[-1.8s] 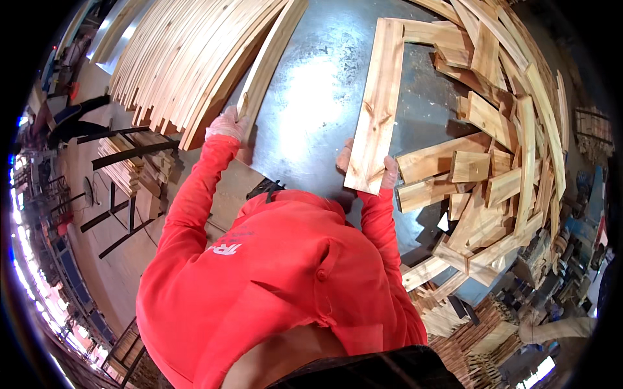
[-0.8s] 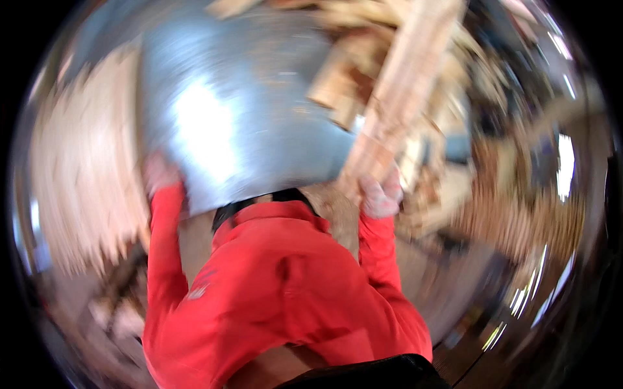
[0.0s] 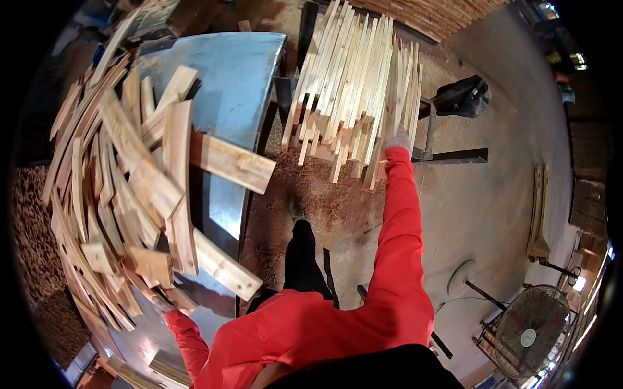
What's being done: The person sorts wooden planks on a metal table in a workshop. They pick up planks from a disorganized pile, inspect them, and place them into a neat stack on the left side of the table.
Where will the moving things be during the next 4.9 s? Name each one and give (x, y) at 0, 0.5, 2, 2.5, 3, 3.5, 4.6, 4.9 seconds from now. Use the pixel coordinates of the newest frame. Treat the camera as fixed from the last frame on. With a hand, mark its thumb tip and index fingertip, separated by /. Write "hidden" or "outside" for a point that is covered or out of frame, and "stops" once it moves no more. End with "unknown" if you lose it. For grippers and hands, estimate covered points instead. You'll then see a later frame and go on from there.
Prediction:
wide knotty wooden plank: (394, 107) (399, 94) hidden hidden hidden hidden hidden hidden
tan wooden plank: hidden hidden (159, 327) (167, 324) (166, 350) (176, 354) (172, 350) (174, 347)
pale knotty wooden plank: hidden hidden (137, 335) (175, 325) (167, 338) (174, 342) stops
yellowish wooden plank: hidden hidden (89, 289) (96, 245) (167, 327) (171, 334) (171, 346) (171, 340)
left hand: (147, 280)/(143, 283) (147, 268)/(146, 272) (162, 324)/(165, 309) (173, 321)/(175, 312) (173, 342)/(174, 331) (164, 345)/(164, 337) (161, 348)/(161, 352) (191, 335)/(198, 336)
right hand: (390, 131)/(397, 125) (390, 122)/(395, 117) (156, 331)/(148, 311) (103, 226)/(82, 222) (165, 330)/(150, 307) (155, 327)/(160, 323) (166, 338)/(165, 325) (190, 331)/(186, 320)

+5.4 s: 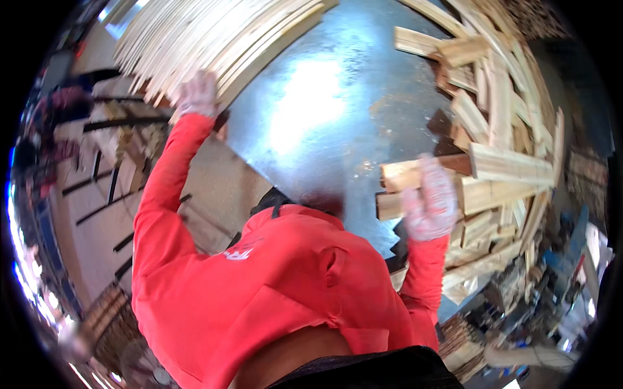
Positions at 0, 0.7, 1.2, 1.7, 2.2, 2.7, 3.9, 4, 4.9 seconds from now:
tan wooden plank: (258, 51) (272, 52) (272, 52) (272, 52) (272, 52) hidden hidden hidden hidden
pale knotty wooden plank: (264, 53) (277, 57) (277, 57) (277, 57) (277, 57) hidden hidden hidden hidden
yellowish wooden plank: (270, 56) (277, 71) (277, 71) (277, 71) (277, 71) hidden hidden hidden hidden
pale grained wooden plank: hidden (513, 126) (416, 98) (369, 109) (363, 146) (352, 129) (316, 124) (320, 122) (282, 78)
light wooden plank: hidden (507, 92) (504, 108) (389, 123) (384, 124) (364, 117) (313, 124) (312, 123) (274, 76)
brown-streaked wooden plank: hidden (532, 201) (532, 201) (471, 214) (393, 169) (365, 139) (310, 125) (304, 124) (266, 73)
long knotty wooden plank: hidden hidden hidden (515, 140) (515, 140) (495, 106) (308, 120) (293, 125) (260, 72)
left hand: (218, 103)/(209, 76) (482, 156)/(476, 112) (409, 139)/(405, 124) (391, 152)/(386, 143) (366, 147)/(367, 142) (365, 128)/(352, 116) (293, 129)/(303, 116) (284, 123)/(312, 125) (235, 131)/(222, 113)
right hand: (411, 184)/(431, 160) (473, 153)/(492, 145) (477, 131)/(506, 135) (434, 183)/(476, 194) (396, 143)/(426, 123) (494, 164)/(513, 137) (340, 127)/(329, 124) (343, 115)/(329, 107) (250, 110)/(280, 96)

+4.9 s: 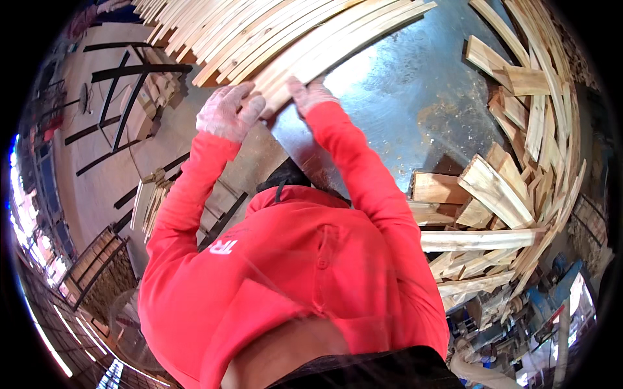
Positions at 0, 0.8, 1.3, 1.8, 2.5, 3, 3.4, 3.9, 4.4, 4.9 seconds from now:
pale grained wooden plank: (331, 53) (346, 53) (346, 53) hidden hidden hidden hidden hidden hidden hidden
light wooden plank: (323, 50) (343, 47) (343, 47) hidden hidden hidden hidden hidden hidden hidden
brown-streaked wooden plank: (316, 46) (341, 40) (341, 40) hidden hidden hidden hidden hidden hidden hidden
long knotty wooden plank: (310, 43) (335, 35) (335, 35) hidden hidden hidden hidden hidden hidden hidden
long pale wooden plank: hidden (456, 184) (465, 96) (580, 175) (542, 205) (449, 114) (416, 123) (397, 115) (370, 88) (403, 95)
whitish wooden plank: hidden hidden (536, 183) (537, 216) (525, 218) (509, 170) (433, 105) (397, 101) (362, 77) (394, 83)
orange-streaked wooden plank: hidden hidden hidden hidden hidden hidden (477, 159) (449, 143) (432, 120) (439, 132)
left hand: (272, 108)/(259, 83) (433, 208)/(432, 189) (468, 191)/(468, 167) (582, 212)/(581, 204) (535, 235)/(533, 224) (449, 152)/(444, 132) (433, 143)/(434, 125) (401, 125)/(402, 110) (355, 134)/(348, 93) (374, 141)/(364, 104)
right hand: (289, 82)/(323, 72) (448, 220)/(450, 209) (540, 256)/(536, 234) (544, 257)/(537, 237) (529, 241)/(530, 233) (535, 183)/(540, 189) (452, 125)/(489, 137) (420, 162)/(464, 165) (409, 165)/(437, 158) (368, 129)/(399, 115)

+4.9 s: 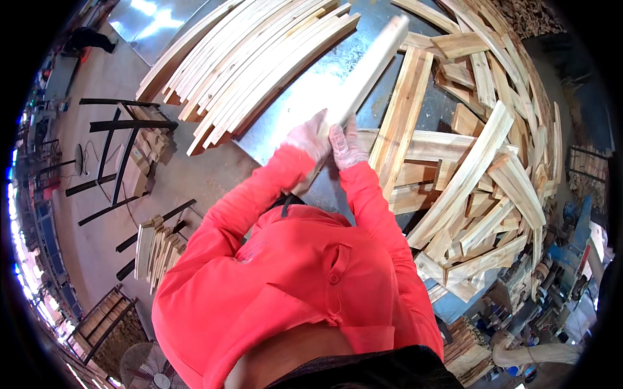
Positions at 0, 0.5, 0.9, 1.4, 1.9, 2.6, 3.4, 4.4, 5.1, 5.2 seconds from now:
long pale wooden plank: (355, 97) (321, 108) (291, 82) (291, 82) (291, 82) hidden hidden hidden hidden hidden
whitish wooden plank: (349, 92) (285, 94) (290, 103) (282, 80) (282, 80) hidden hidden hidden hidden hidden
orange-streaked wooden plank: (401, 122) (401, 122) (388, 130) (350, 104) (359, 80) (191, 11) (185, 19) stops
beige wooden plank: hidden hidden hidden hidden hidden hidden hidden (350, 60) (326, 12) (340, 21)
long grained wooden plank: hidden hidden hidden hidden hidden hidden hidden (482, 71) (482, 71) (388, 49)
pair of pinkish wooden planks: hidden hidden hidden hidden hidden hidden hidden (433, 127) (408, 93) (408, 95)
left hand: (333, 135)/(319, 108) (255, 172)/(238, 130) (287, 146)/(285, 111) (331, 161)/(320, 129) (296, 95)/(293, 95) (235, 54)/(237, 52) (220, 41)/(226, 44) (351, 78)/(342, 70) (315, 29)/(313, 11) (329, 31)/(331, 12)
right hand: (327, 127)/(354, 113) (298, 107)/(320, 110) (359, 97)/(394, 83) (353, 88)/(369, 98) (356, 73)/(369, 71) (210, 2)/(195, 3) (410, 160)/(436, 146) (427, 111)/(469, 127) (397, 150)/(433, 124) (399, 148)/(433, 123)

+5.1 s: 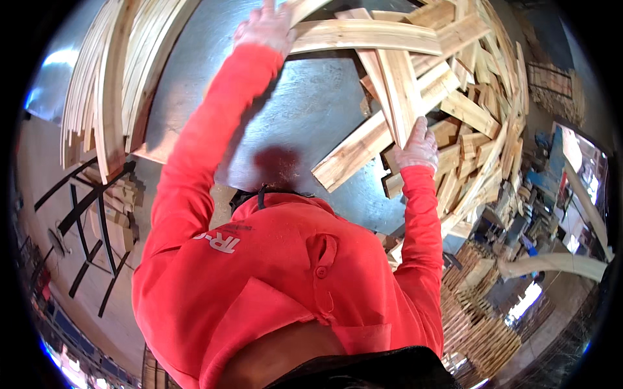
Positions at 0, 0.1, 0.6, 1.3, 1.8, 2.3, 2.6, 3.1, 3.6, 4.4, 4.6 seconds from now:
beige wooden plank: (297, 12) (315, 18) (273, 59) (275, 82) (266, 49) (277, 26) (281, 31) (274, 54) (248, 45) (169, 26) hidden
long grained wooden plank: (362, 36) (363, 34) (260, 53) (278, 82) (268, 53) (279, 30) (283, 36) (268, 57) (248, 45) (176, 25) hidden
pair of pinkish wooden planks: (395, 86) (397, 88) (376, 107) (286, 85) (282, 61) (290, 32) (291, 38) (259, 56) (238, 45) (184, 24) hidden
long cream wooden plank: (385, 126) (385, 126) (385, 126) (385, 126) (335, 61) (294, 35) (290, 44) (252, 60) (239, 47) (192, 23) hidden
red-streaked wooden plank: hidden hidden (418, 61) (418, 61) (418, 61) (412, 54) (296, 45) (244, 62) (231, 62) (245, 5) outside
left hand: (288, 37)/(278, 12) (303, 33)/(301, 9) (256, 58)/(262, 53) (281, 78)/(266, 67) (254, 98)/(220, 65) (260, 108)/(225, 70) (265, 122)/(232, 80) (224, 98)/(257, 86) (243, 113)/(208, 93) (209, 68)/(204, 47) outside
right hand: (395, 146)/(425, 116) (397, 145)/(426, 115) (388, 140)/(370, 125) (316, 90)/(331, 80) (307, 76)/(339, 59) (371, 74)/(381, 81) (253, 130)/(249, 123) (270, 88)/(265, 69) (250, 97)/(253, 86) (251, 85)/(249, 79) (342, 81)/(341, 70)

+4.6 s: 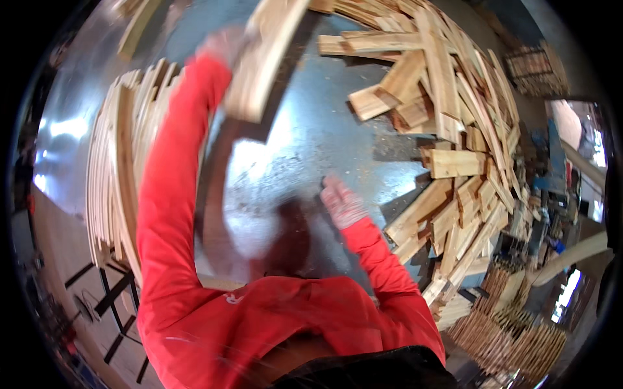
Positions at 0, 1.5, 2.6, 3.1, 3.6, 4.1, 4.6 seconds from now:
wide knotty wooden plank: hidden (444, 110) (365, 130) (353, 121) (302, 173) (290, 170) (274, 191)
tan wooden plank: hidden (404, 76) (350, 116) (344, 117) (295, 172) (282, 168) (265, 189)
pale wooden plank: hidden hidden (424, 83) (377, 116) (313, 175) (301, 173) (287, 194)
yellowish knotty wooden plank: hidden hidden (456, 169) (456, 169) (456, 169) (457, 170) (347, 223)
left hand: (237, 52)/(245, 39) (391, 109)/(377, 73) (353, 171)/(349, 162) (359, 186)/(348, 173) (310, 254)/(278, 233) (288, 252)/(255, 231) (276, 264)/(261, 241)
right hand: (335, 184)/(332, 171) (450, 142)/(429, 127) (422, 119)/(448, 109) (361, 172)/(383, 150) (305, 238)/(306, 218) (437, 181)/(444, 153) (339, 250)/(321, 246)

